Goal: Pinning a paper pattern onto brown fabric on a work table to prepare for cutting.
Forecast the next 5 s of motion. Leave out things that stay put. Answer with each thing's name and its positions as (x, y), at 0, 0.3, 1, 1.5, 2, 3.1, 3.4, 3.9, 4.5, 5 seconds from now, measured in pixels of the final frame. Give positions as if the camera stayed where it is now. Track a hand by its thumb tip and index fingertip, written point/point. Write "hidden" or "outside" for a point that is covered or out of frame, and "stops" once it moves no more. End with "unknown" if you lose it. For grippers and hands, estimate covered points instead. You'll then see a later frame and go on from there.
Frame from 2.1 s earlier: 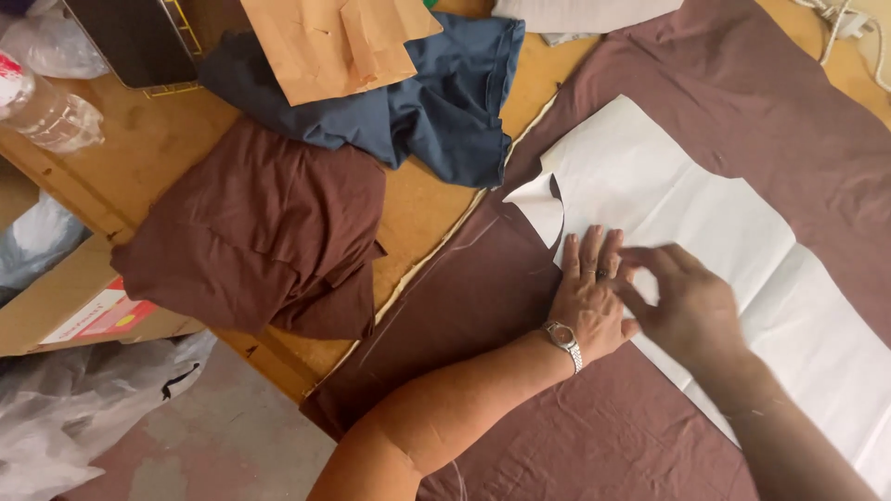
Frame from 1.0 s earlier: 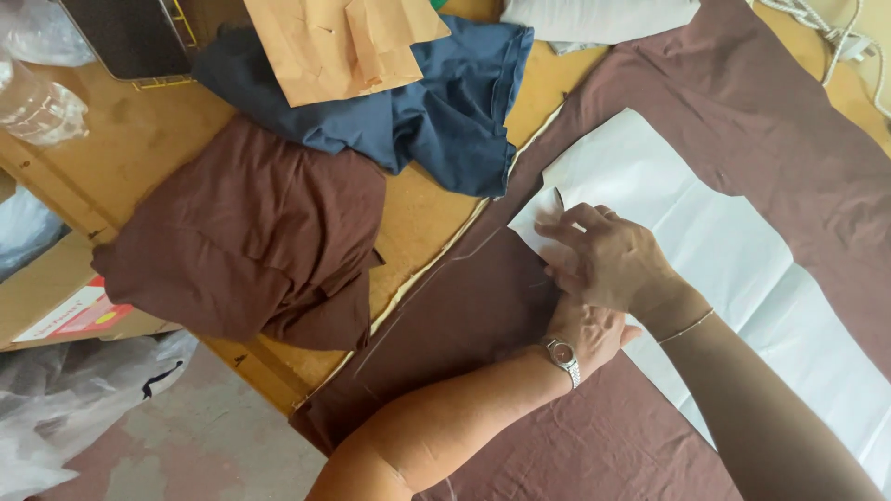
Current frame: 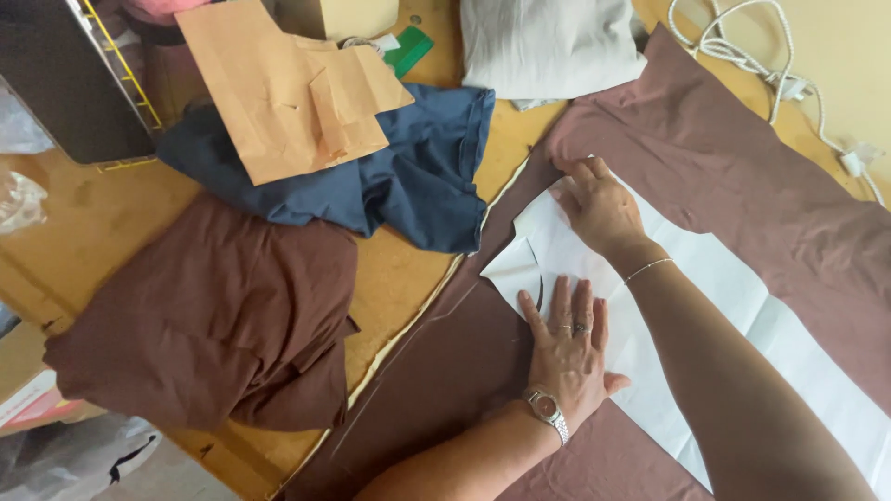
left hand: (629, 380)/(603, 298) (629, 378)/(602, 296) (629, 376)/(605, 298) (636, 366)/(602, 348) (633, 369)/(605, 345) (628, 379)/(604, 307) (629, 379)/(603, 313) (625, 381)/(578, 295) stops
right hand: (560, 194)/(557, 168) (601, 180)/(564, 167) (565, 189)/(545, 181) (518, 311)/(523, 282) (529, 314)/(534, 291) (557, 258)/(544, 230) (530, 255)/(529, 226) (527, 253)/(527, 220) (550, 239)/(535, 225) (548, 228)/(539, 218)

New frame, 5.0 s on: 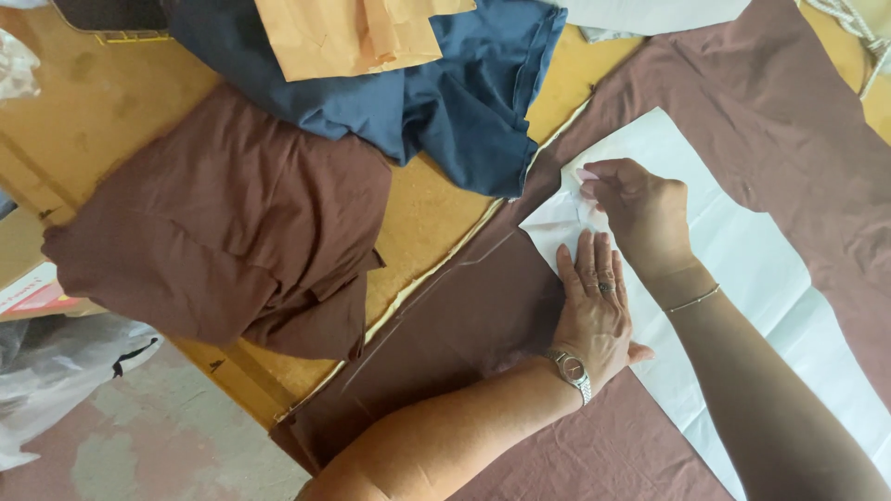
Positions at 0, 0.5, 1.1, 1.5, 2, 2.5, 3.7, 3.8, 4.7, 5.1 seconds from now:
pink tailor's chalk: (586, 174) (572, 175) (561, 182) (566, 159) (550, 199) (529, 213) hidden hidden hidden hidden
left hand: (648, 352)/(617, 256) (647, 352)/(616, 256) (649, 353)/(610, 284) (650, 354)/(614, 262) (648, 352)/(615, 258) (653, 355)/(616, 285) (649, 350)/(617, 251) stops
right hand: (598, 184)/(590, 170) (568, 187)/(574, 167) (560, 191)/(564, 174) (569, 166)/(570, 146) (562, 185)/(561, 192) (535, 218)/(539, 212) (600, 155)/(585, 152) (586, 161)/(579, 157) (667, 115)/(645, 112) (707, 107)/(696, 97)

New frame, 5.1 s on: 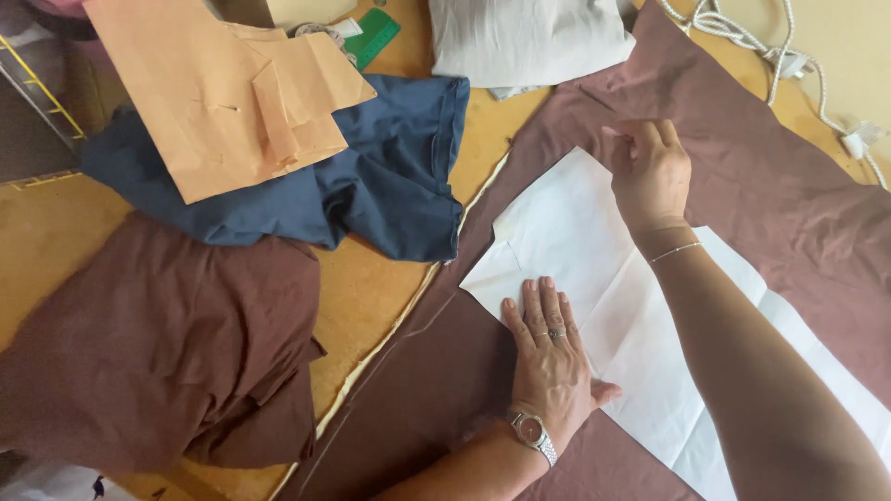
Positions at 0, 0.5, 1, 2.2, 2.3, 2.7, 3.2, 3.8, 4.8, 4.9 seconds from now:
pink tailor's chalk: hidden hidden hidden hidden hidden hidden hidden hidden (620, 411) (600, 401)
left hand: (619, 388)/(563, 293) (621, 390)/(564, 294) (621, 392)/(563, 297) (622, 393)/(596, 309) (622, 394)/(597, 309) (622, 395)/(596, 309) (621, 395)/(594, 308) (627, 400)/(596, 311) (529, 294)/(539, 315) (560, 308)/(547, 316)
right hand: (622, 141)/(611, 133) (610, 162)/(599, 158) (625, 158)/(624, 156) (680, 226)/(660, 216) (689, 231)/(664, 222) (710, 237)/(684, 231) (740, 231)/(710, 227) (632, 412)/(636, 410) (636, 423)/(626, 417) (603, 406)/(601, 398)

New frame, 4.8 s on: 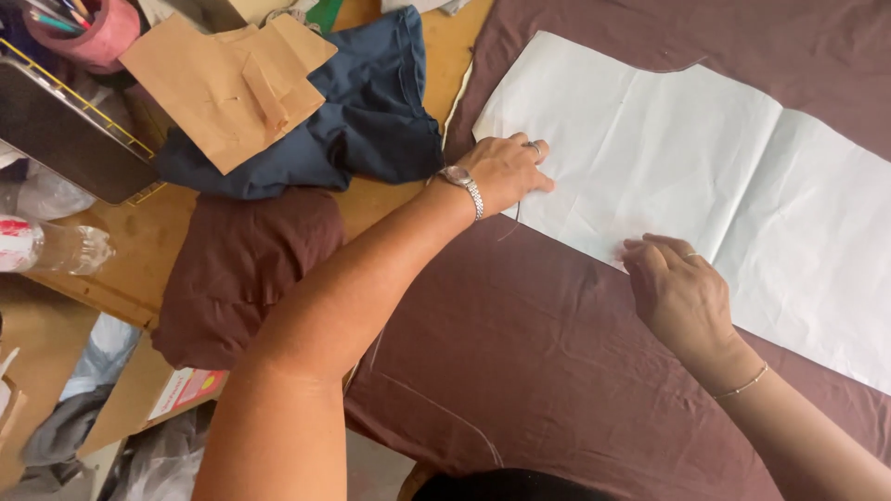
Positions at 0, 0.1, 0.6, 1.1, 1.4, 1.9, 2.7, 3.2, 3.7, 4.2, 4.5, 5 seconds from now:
pink tailor's chalk: (622, 252) (601, 247) (533, 194) (527, 199) (524, 209) (525, 199) (518, 167) (518, 166) (518, 163) (523, 168) (517, 161) (670, 258)
left hand: (519, 174)/(536, 191) (543, 175)/(536, 187) (534, 188)/(527, 178) (483, 220)/(510, 173) (489, 196)/(511, 169) (489, 146)/(520, 131) (490, 149)/(515, 145) (500, 110)/(521, 106) (523, 140)/(491, 145) (499, 186)/(497, 155) (497, 190)/(497, 151) (509, 205)/(497, 150)
right hand: (640, 258)/(628, 255) (605, 251)/(601, 244) (525, 209)/(533, 196) (521, 205)/(530, 200) (514, 208)/(529, 203) (519, 208)/(533, 203) (517, 174)/(530, 172) (519, 175)/(530, 173) (521, 179)/(530, 172) (522, 171)/(528, 169) (518, 167)/(526, 160) (673, 261)/(680, 259)

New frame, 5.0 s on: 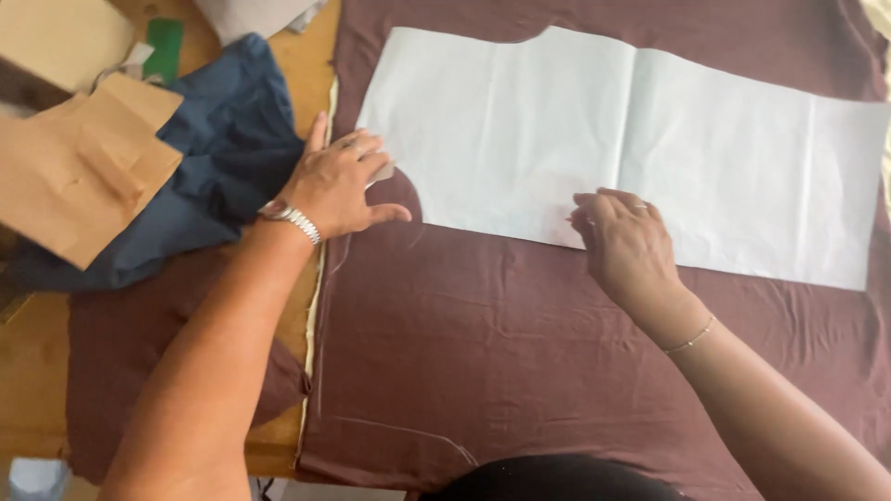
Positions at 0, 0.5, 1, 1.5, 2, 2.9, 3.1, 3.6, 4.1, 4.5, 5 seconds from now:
pink tailor's chalk: (572, 218) (556, 230) hidden hidden hidden hidden hidden hidden hidden hidden hidden
left hand: (410, 212)/(384, 161) (539, 201)/(540, 152) (610, 210)/(620, 157) (625, 206)/(625, 134) (622, 211)/(632, 150) (800, 204)/(760, 164) (806, 163)/(782, 145) (828, 196)/(804, 139) (840, 195)/(811, 140) (836, 195)/(808, 140) (847, 197)/(821, 140)
right hand: (575, 221)/(582, 217) (575, 232)/(570, 235) (712, 255)/(699, 246) (811, 251)/(792, 238) (636, 206)/(640, 178) (751, 245)/(780, 205) (759, 245)/(788, 205) (864, 166)/(867, 153) (864, 145)/(870, 134) outside (890, 114)/(888, 103)

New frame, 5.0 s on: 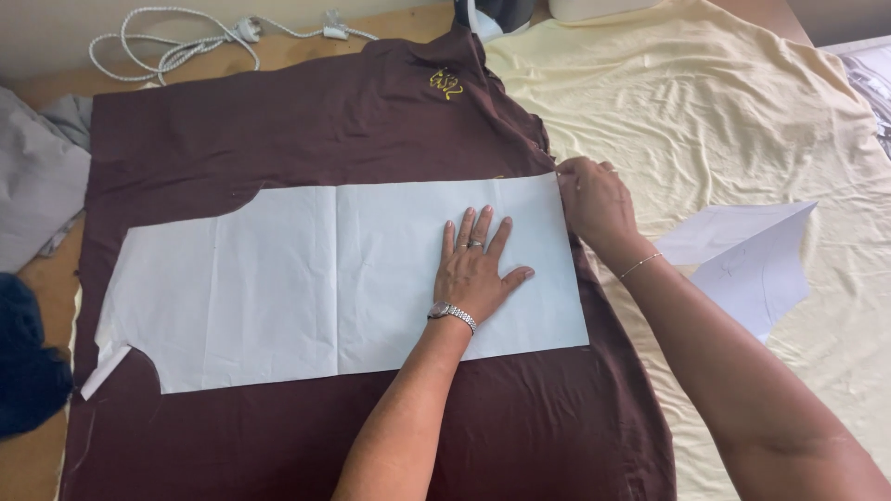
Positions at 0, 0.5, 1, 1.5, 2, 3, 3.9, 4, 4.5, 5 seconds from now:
pink tailor's chalk: hidden hidden hidden hidden hidden hidden (574, 299) (591, 288) (590, 262) (573, 221)
left hand: (534, 269)/(508, 222) (533, 272)/(507, 221) (529, 274)/(505, 222) (525, 275)/(501, 224) (520, 274)/(498, 234) (496, 257)/(498, 231) (536, 278)/(510, 220) (538, 280)/(518, 223) (558, 293)/(557, 260) (578, 306)/(553, 244)
right hand: (559, 186)/(559, 176) (545, 182)/(539, 182) (541, 178)/(532, 176) (503, 186)/(501, 185) (439, 184)/(436, 183) (288, 171)/(290, 185) (574, 300)/(584, 296) (593, 289)/(600, 281) (581, 276)/(589, 251) (557, 240)/(568, 209)

